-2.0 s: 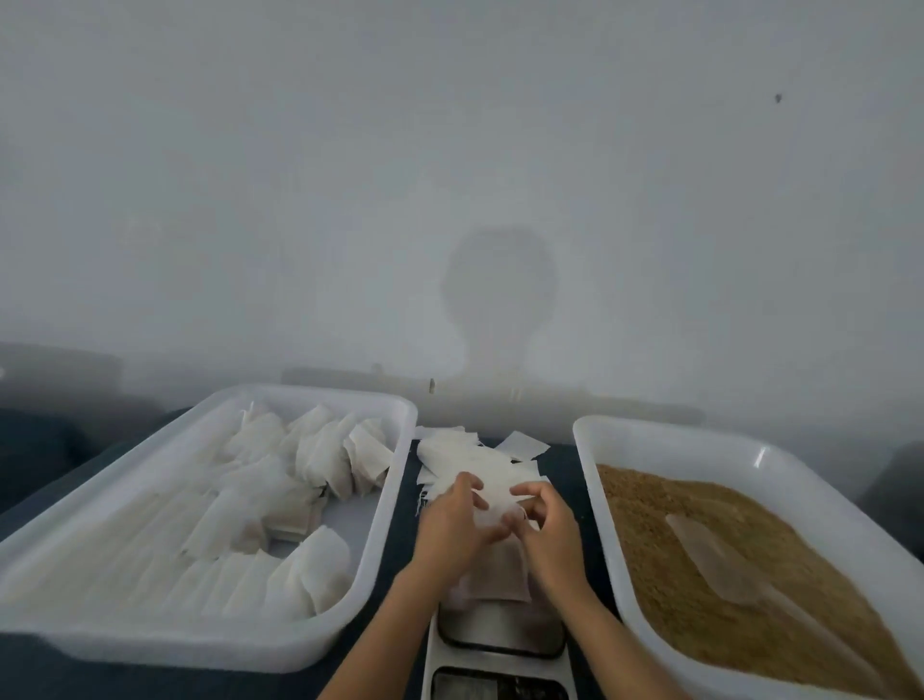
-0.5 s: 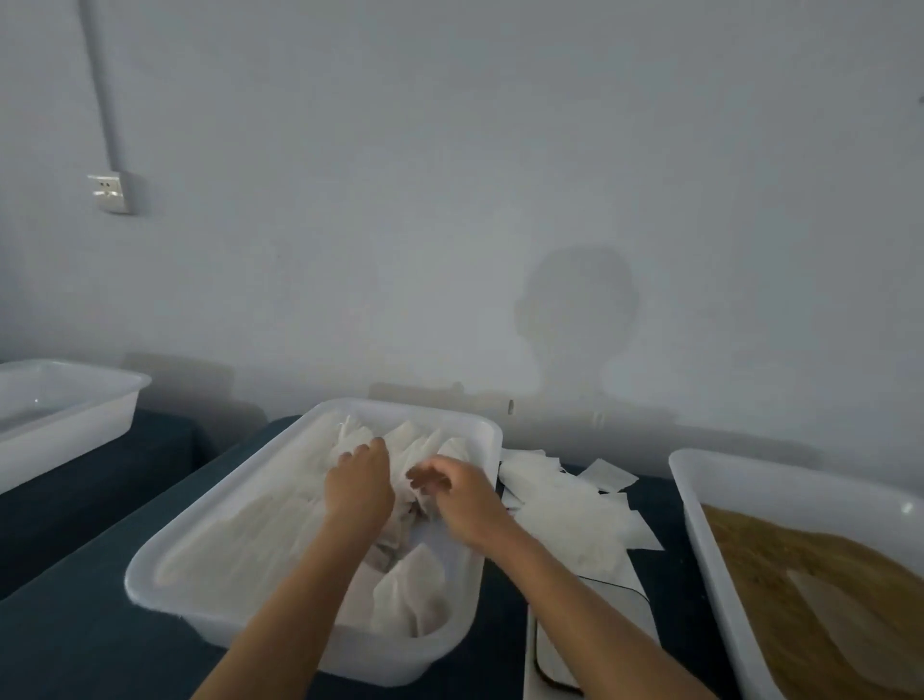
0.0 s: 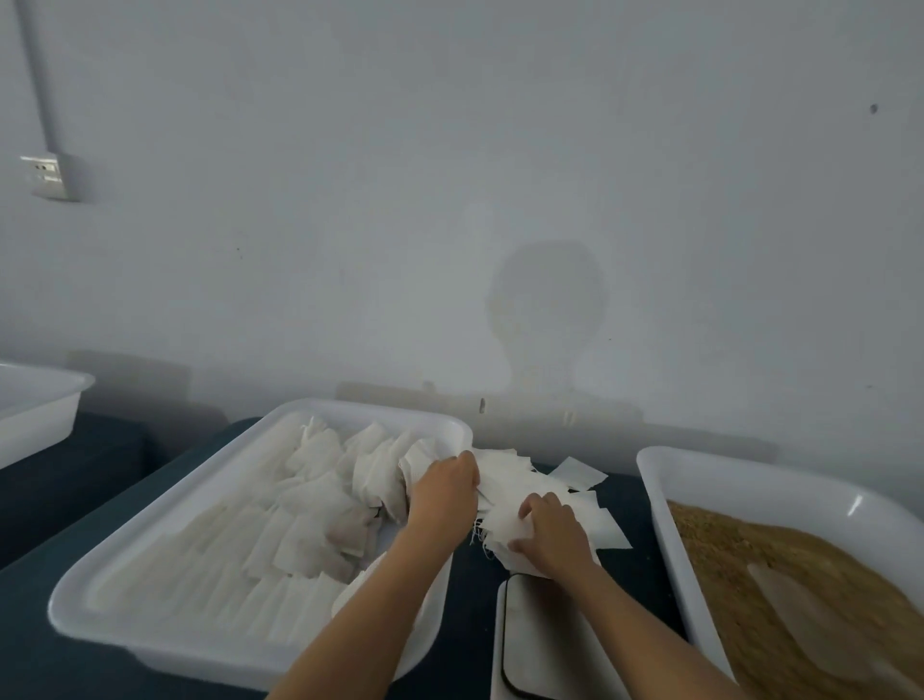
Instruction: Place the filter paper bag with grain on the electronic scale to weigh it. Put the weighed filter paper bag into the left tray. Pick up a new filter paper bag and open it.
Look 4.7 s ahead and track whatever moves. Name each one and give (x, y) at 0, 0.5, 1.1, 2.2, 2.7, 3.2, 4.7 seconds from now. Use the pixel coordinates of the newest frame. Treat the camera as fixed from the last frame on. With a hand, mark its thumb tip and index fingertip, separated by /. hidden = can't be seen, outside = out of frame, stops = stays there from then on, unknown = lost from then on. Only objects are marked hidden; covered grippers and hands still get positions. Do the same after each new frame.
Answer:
white filter paper bag: hidden (534, 509) (638, 471) (813, 652) (807, 644) (822, 642) (836, 623)
left hand: (460, 475)/(469, 471) (455, 482)/(466, 475) (608, 458)/(606, 474) (813, 564)/(831, 598) (814, 562)/(827, 597) (846, 576)/(833, 600) (859, 612)/(805, 603)
right hand: (506, 536)/(520, 510) (514, 525)/(512, 517) (654, 438)/(651, 456) (806, 559)/(792, 582) (817, 561)/(799, 584) (812, 569)/(796, 593) (837, 587)/(842, 616)

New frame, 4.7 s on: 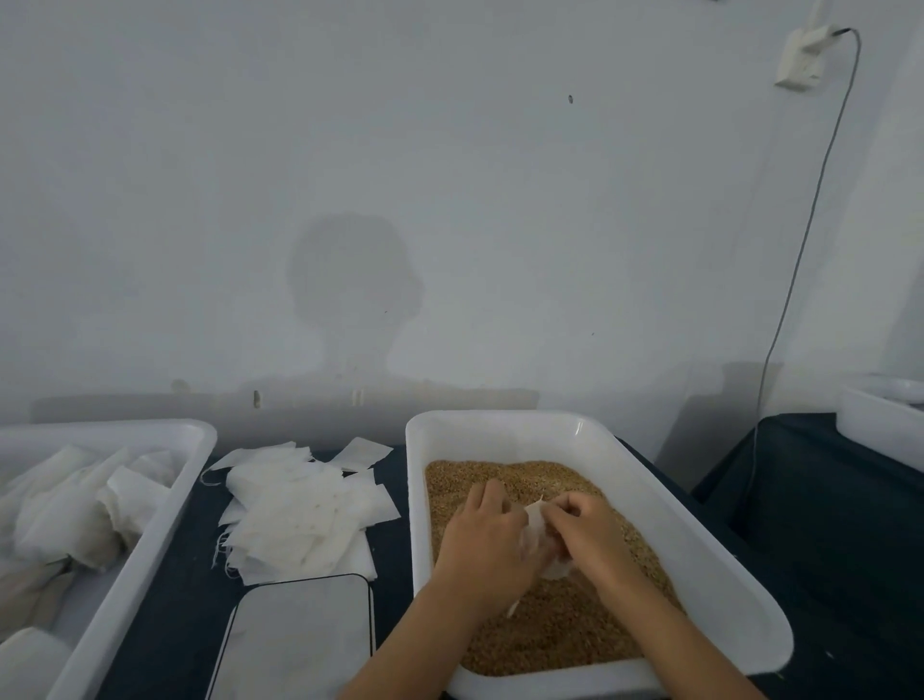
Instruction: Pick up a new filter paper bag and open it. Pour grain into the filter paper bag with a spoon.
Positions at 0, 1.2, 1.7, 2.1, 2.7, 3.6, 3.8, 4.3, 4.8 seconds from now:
white filter paper bag: (537, 537) (487, 480) (502, 530) (517, 517) (505, 542) (489, 512) (493, 511) (491, 511) (460, 480)
clear plastic scoop: (557, 569) (534, 615) (604, 502) (595, 493) (577, 476) (516, 598) stops
left hand: (545, 524)/(517, 527) (485, 473)/(491, 458) (500, 516)/(508, 511) (521, 518)/(513, 513) (524, 521)/(511, 517) (485, 488)/(486, 470) (492, 492)/(491, 475) (478, 464)/(471, 463) (441, 465)/(423, 486)
right hand: (542, 505)/(543, 529) (570, 578)/(534, 577) (640, 505)/(642, 505) (626, 483)/(619, 480) (626, 440)/(584, 442) (560, 573)/(532, 568) (543, 592)/(528, 557) (502, 490)/(496, 484) (473, 445)/(463, 462)

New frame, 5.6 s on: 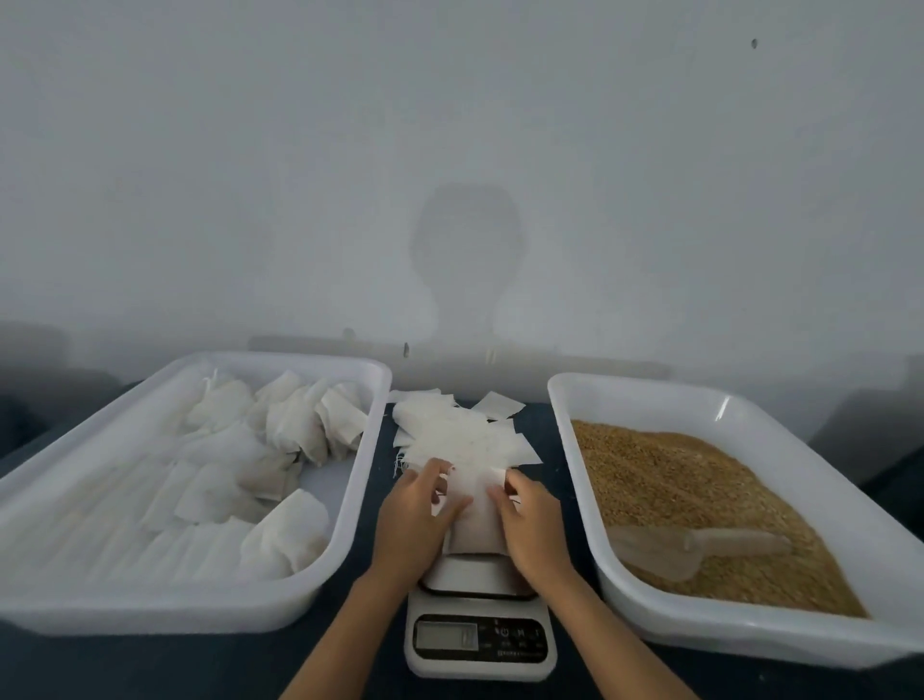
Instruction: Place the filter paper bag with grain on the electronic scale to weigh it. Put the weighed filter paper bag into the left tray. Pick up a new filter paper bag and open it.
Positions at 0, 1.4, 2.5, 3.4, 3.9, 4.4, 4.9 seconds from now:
white filter paper bag: (476, 512) (477, 514) (244, 479) hidden hidden hidden hidden
white filter paper bag: hidden hidden hidden hidden (458, 425) (634, 431) (681, 483)
left hand: (468, 493)/(453, 476) (479, 486)/(451, 452) (228, 484)/(222, 478) (321, 423)/(317, 412) (329, 403)/(331, 403) (593, 402)/(577, 388) (662, 444)/(653, 457)
right hand: (488, 484)/(490, 499) (480, 467)/(486, 447) (269, 511)/(274, 506) (439, 453)/(448, 433) (470, 402)/(471, 420) (633, 399)/(623, 412) (677, 444)/(681, 448)

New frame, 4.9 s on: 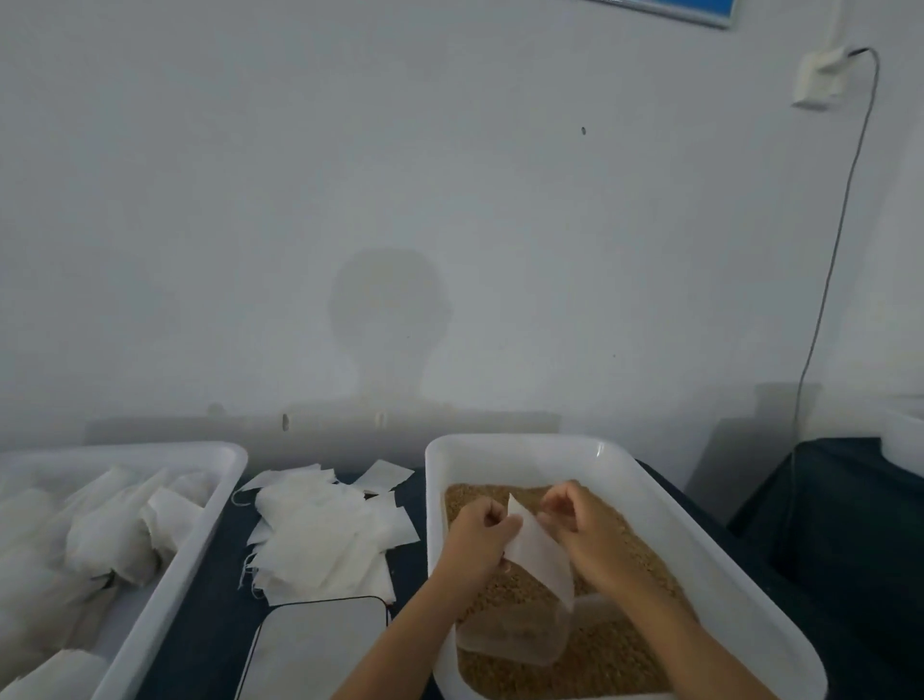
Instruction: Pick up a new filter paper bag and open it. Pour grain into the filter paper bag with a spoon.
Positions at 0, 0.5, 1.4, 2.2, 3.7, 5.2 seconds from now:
white filter paper bag: (539, 551) (519, 561) (531, 525) (467, 496) (527, 554) (500, 539)
clear plastic scoop: (537, 629) (537, 629) (537, 629) (596, 582) (598, 516) (562, 585)
left hand: (519, 510)/(507, 528) (530, 515)/(526, 535) (529, 521)/(520, 520) (478, 508)/(480, 487) (538, 540)/(532, 537) (491, 511)/(490, 516)
right hand: (535, 508)/(540, 512) (522, 510)/(513, 538) (538, 511)/(539, 541) (622, 535)/(591, 532) (646, 491)/(619, 484) (611, 576)/(599, 570)

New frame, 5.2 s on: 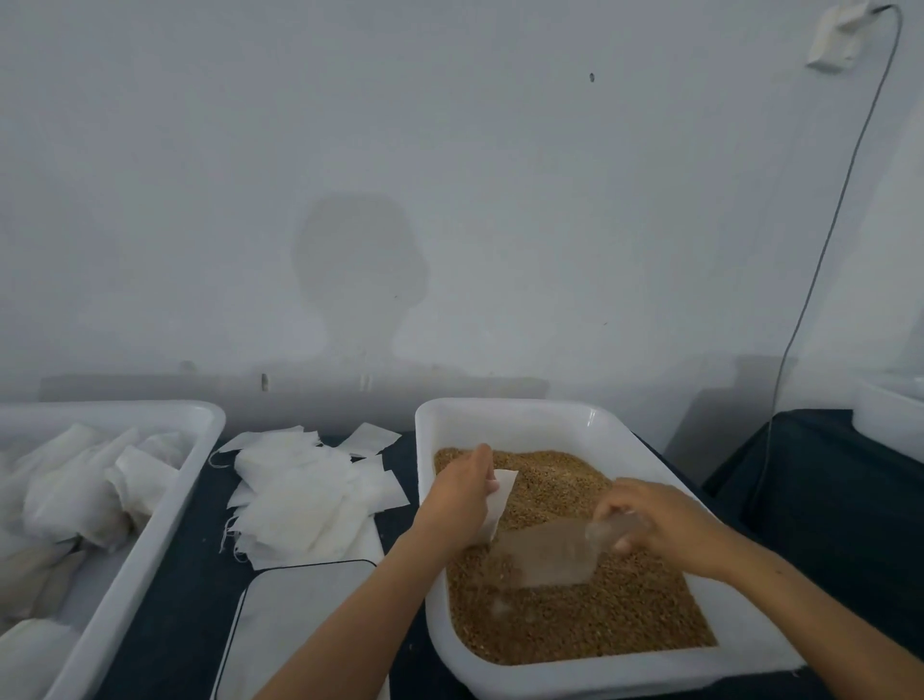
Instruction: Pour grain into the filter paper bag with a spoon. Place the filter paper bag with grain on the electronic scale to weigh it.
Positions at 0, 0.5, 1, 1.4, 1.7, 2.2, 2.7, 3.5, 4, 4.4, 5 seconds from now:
white filter paper bag: (495, 504) (495, 514) (496, 509) (487, 488) (500, 480) (515, 450) (350, 502) (319, 579) (319, 579) (319, 579) (314, 585)
clear plastic scoop: (566, 550) (573, 458) (570, 435) (567, 556) (543, 583) stops
left hand: (487, 476)/(487, 481) (488, 483)/(493, 489) (485, 481)/(492, 489) (468, 448)/(473, 459) (477, 437)/(480, 450) (487, 436)/(474, 416) (325, 476)/(307, 504) (247, 545)/(246, 537) (204, 561)/(215, 553) (206, 566)/(214, 559) (302, 543)/(290, 494)
right hand: (607, 540)/(596, 535) (613, 452)/(597, 432) (655, 432)/(616, 416) (603, 546)/(600, 544) (558, 541)/(547, 511) (525, 414)/(533, 440) (366, 462)/(369, 495) (360, 546)/(357, 522) (382, 555)/(380, 533) (378, 559)/(374, 540) (311, 537)/(305, 505)

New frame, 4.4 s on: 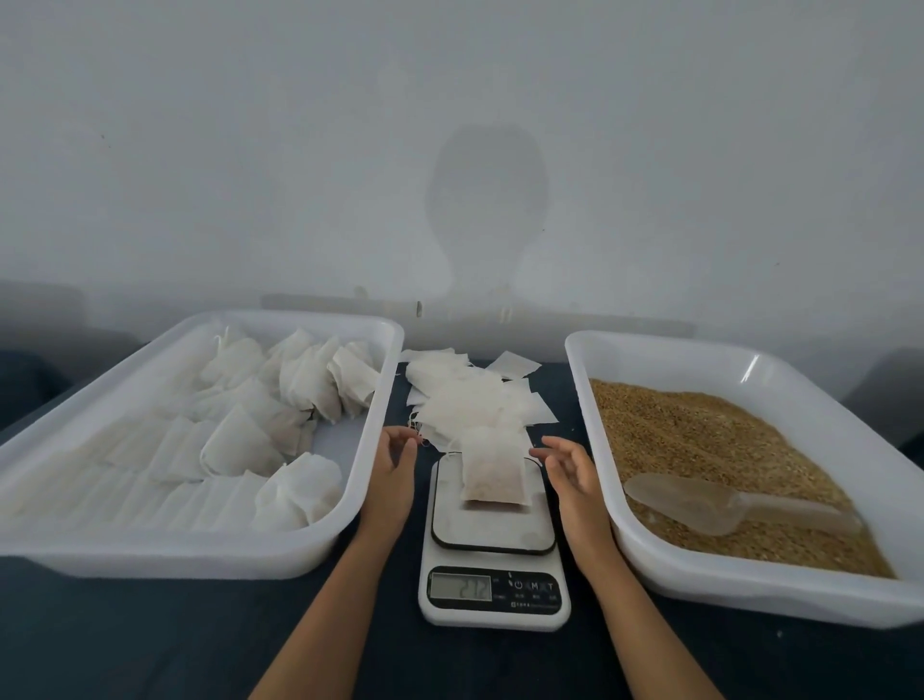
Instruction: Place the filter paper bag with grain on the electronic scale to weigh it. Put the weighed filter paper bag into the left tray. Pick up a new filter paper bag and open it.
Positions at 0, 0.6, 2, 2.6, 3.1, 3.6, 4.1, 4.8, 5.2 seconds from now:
white filter paper bag: (494, 468) (495, 468) (269, 436) hidden hidden hidden hidden hidden hidden
white filter paper bag: hidden hidden hidden hidden (452, 379) (662, 395) (715, 448) (699, 450) (702, 459)
left hand: (411, 441)/(417, 437) (486, 434)/(473, 395) (240, 422)/(239, 404) (359, 357)/(356, 355) (361, 354)/(364, 353) (646, 356)/(638, 371) (714, 398)/(712, 428) (699, 418)/(702, 435) (695, 415)/(698, 429)
right hand: (546, 459)/(540, 443) (494, 430)/(492, 403) (293, 450)/(286, 449) (430, 424)/(450, 399) (472, 371)/(469, 387) (663, 349)/(677, 375) (705, 410)/(704, 433) (696, 411)/(693, 432) (708, 425)/(720, 446)

